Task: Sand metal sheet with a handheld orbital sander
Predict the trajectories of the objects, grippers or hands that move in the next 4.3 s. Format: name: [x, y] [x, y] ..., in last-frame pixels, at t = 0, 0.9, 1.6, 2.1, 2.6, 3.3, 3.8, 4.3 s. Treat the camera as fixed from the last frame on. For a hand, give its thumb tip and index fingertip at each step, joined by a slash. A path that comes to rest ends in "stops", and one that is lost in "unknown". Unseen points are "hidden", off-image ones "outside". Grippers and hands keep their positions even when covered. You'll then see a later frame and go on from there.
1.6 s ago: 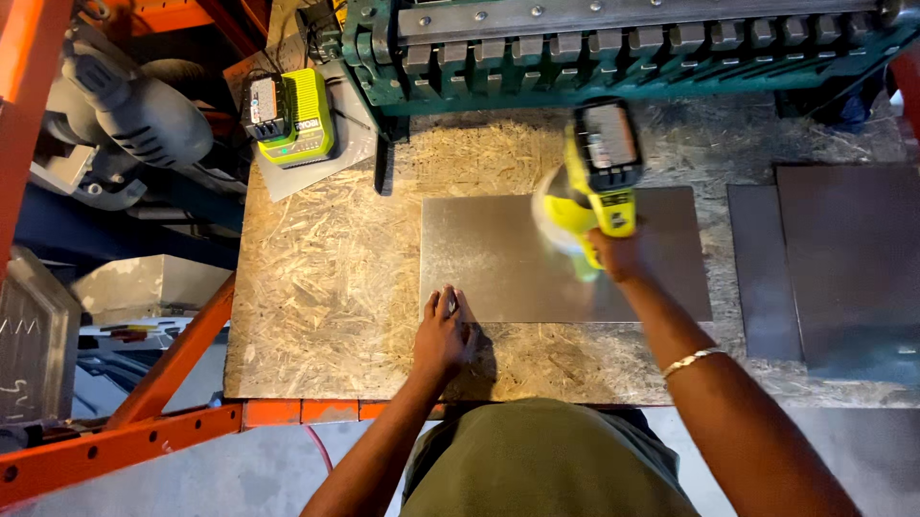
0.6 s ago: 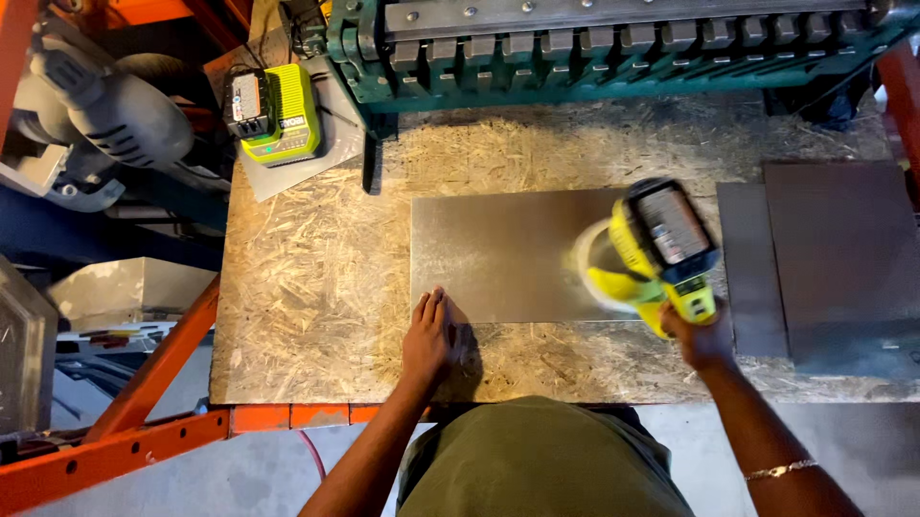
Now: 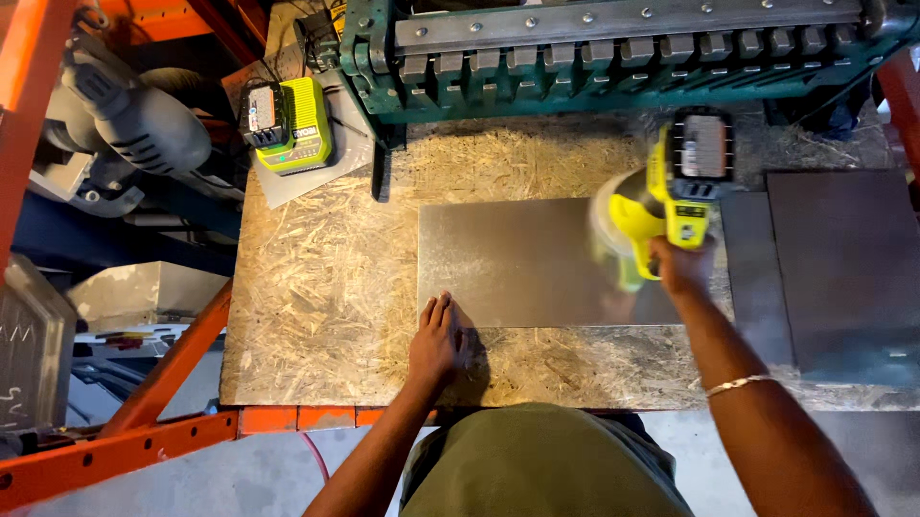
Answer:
yellow-green cordless orbital sander: [668, 198] [439, 203] [559, 201] [469, 231] [424, 230] [526, 229] [504, 262] [409, 260]
left hand: [461, 338]/[452, 303] [461, 342]/[447, 309] [469, 313]/[456, 305] [510, 277]/[498, 269] [460, 269]/[459, 265] [521, 277]/[516, 287] [497, 317]/[494, 325] [434, 308]/[435, 332]
right hand: [651, 240]/[664, 236] [452, 263]/[458, 252] [539, 258]/[551, 261] [498, 268]/[481, 272] [618, 275]/[650, 245] [643, 277]/[655, 249] stops

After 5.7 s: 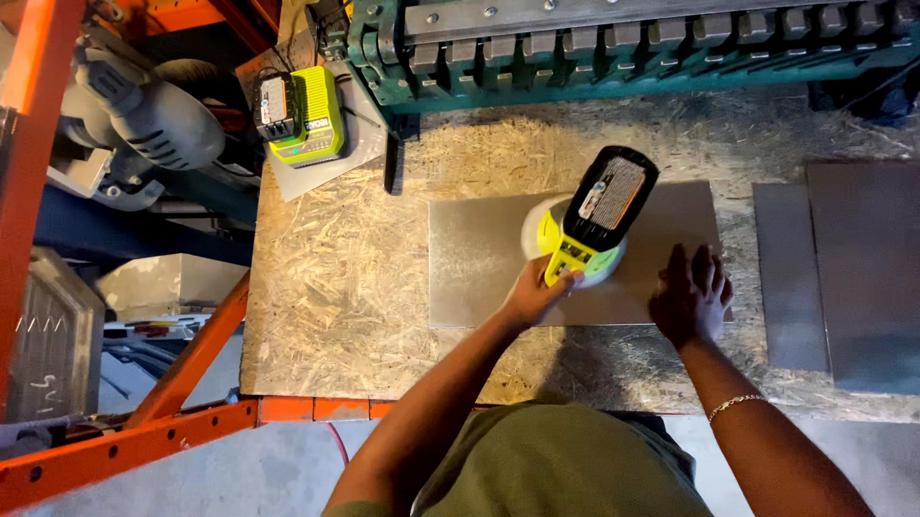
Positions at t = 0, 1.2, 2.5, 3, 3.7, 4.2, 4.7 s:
yellow-green cordless orbital sander: [589, 220] [481, 271] [455, 275] [434, 198] [561, 188] [579, 213] [460, 211]
left hand: [582, 275]/[576, 281] [492, 330]/[489, 336] [459, 334]/[464, 346] [457, 236]/[458, 257] [564, 240]/[557, 250] [579, 265]/[572, 265] [485, 262]/[484, 266]

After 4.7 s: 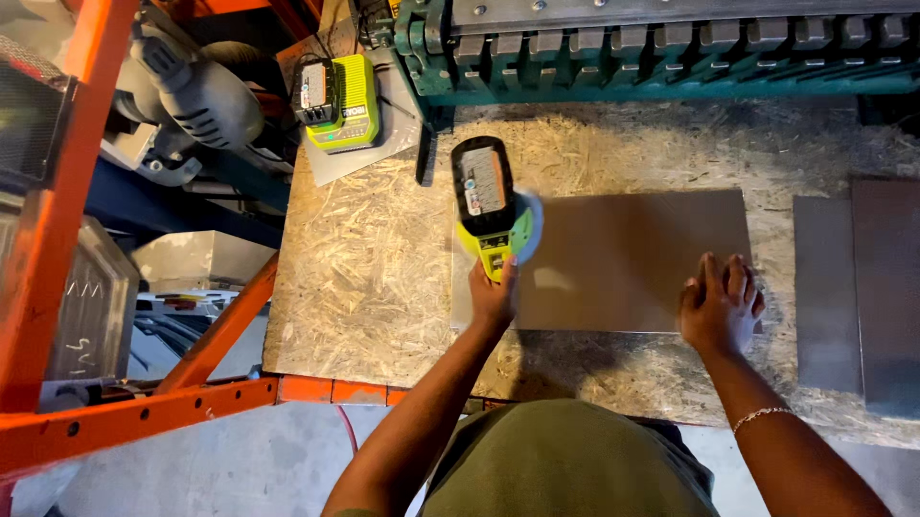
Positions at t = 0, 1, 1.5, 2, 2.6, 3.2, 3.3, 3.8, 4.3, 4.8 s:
yellow-green cordless orbital sander: [492, 205] [584, 230] [573, 265] [503, 225] [492, 250] [609, 279] [597, 274] [466, 242] [478, 269] [610, 280]
left hand: [513, 258]/[511, 262] [577, 291]/[578, 293] [547, 322]/[546, 322] [513, 275]/[514, 276] [505, 308]/[501, 317] [582, 333]/[583, 324] [572, 328]/[573, 319] [470, 299]/[469, 315] [481, 328]/[476, 343] [581, 334]/[582, 329]

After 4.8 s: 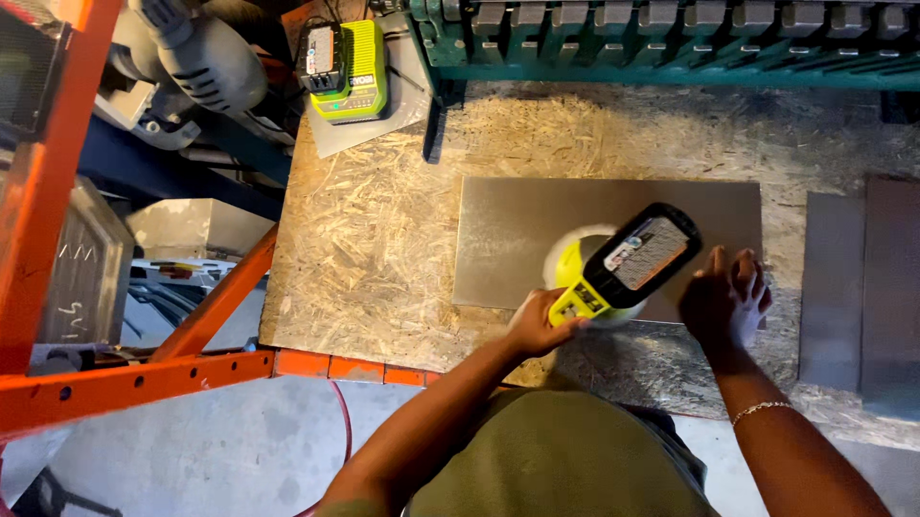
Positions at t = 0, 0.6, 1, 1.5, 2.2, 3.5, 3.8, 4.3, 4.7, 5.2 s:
yellow-green cordless orbital sander: [618, 269] [555, 244] [457, 260] [488, 262] [556, 262] [495, 172] [554, 184] [615, 178] [522, 199] [460, 217]
left hand: [586, 322]/[586, 317] [538, 307]/[538, 306] [454, 318]/[448, 331] [479, 323]/[478, 335] [533, 320]/[531, 324] [479, 218]/[484, 240] [534, 232]/[539, 250] [602, 220]/[594, 244] [501, 246]/[511, 262] [441, 254]/[452, 274]
right hand: [702, 279]/[717, 251] [701, 278]/[715, 249] [700, 277]/[718, 250] [702, 278]/[716, 252] [701, 278]/[716, 248] [700, 278]/[719, 249] [701, 280]/[717, 247] [696, 275]/[713, 246] [692, 296]/[717, 247] [697, 280]/[715, 254]

